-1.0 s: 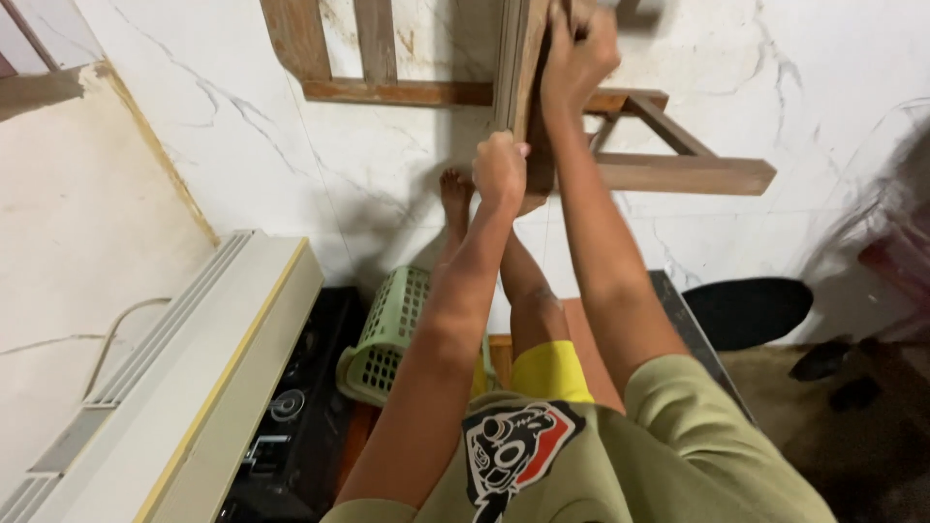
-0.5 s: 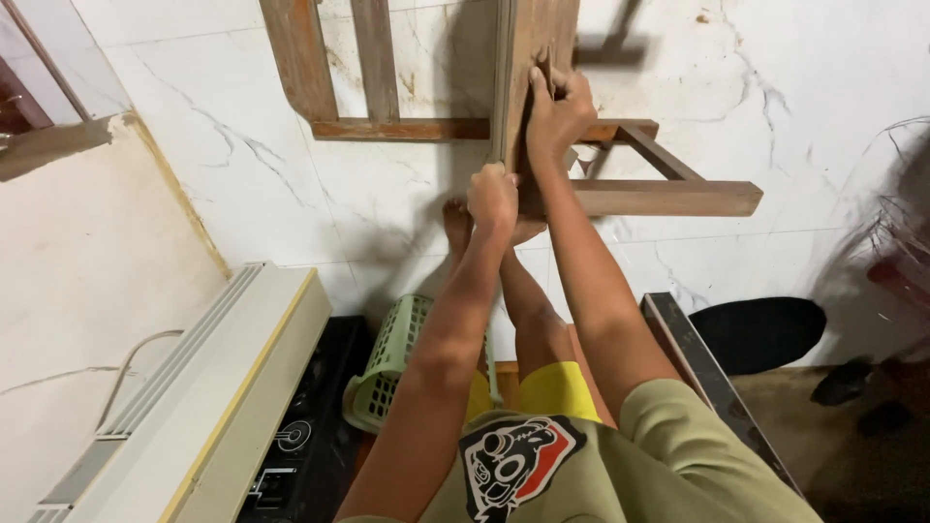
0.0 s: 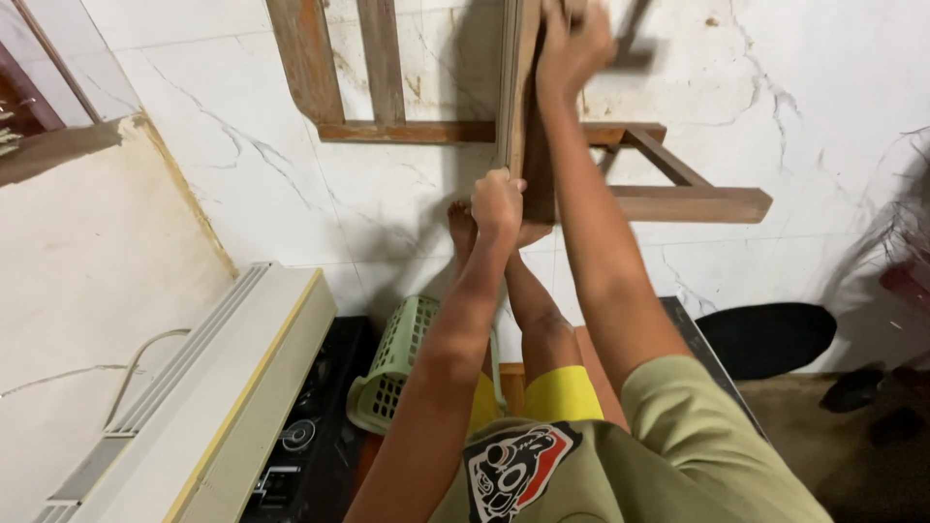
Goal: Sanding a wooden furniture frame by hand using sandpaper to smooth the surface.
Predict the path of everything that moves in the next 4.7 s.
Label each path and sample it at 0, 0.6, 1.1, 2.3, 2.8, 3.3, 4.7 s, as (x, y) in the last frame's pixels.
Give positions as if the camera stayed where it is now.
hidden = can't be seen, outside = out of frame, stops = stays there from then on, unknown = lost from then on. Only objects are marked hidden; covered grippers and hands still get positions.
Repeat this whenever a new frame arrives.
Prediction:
small piece of sandpaper: (570, 15) (561, 19) hidden outside (578, 15) hidden hidden

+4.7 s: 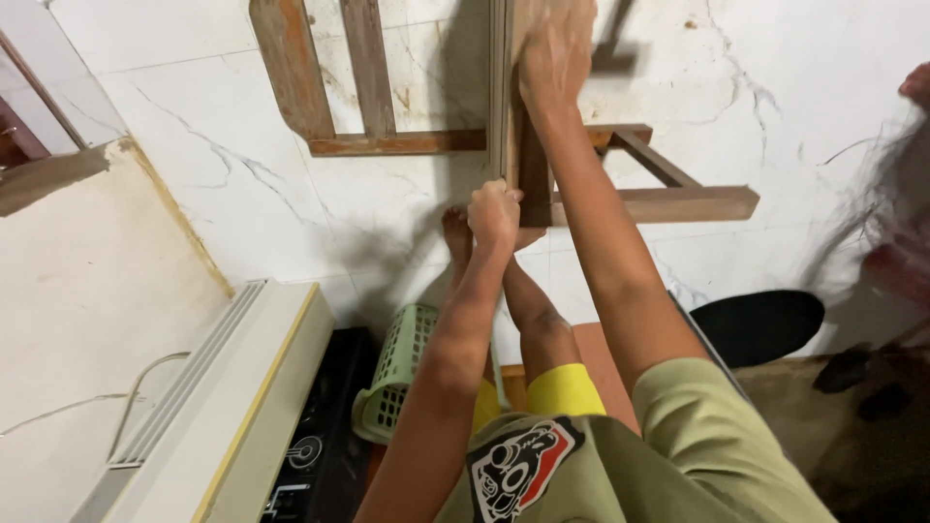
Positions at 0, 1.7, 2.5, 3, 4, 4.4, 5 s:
small piece of sandpaper: hidden hidden (555, 99) (559, 105) (555, 152) (550, 166) (547, 137)

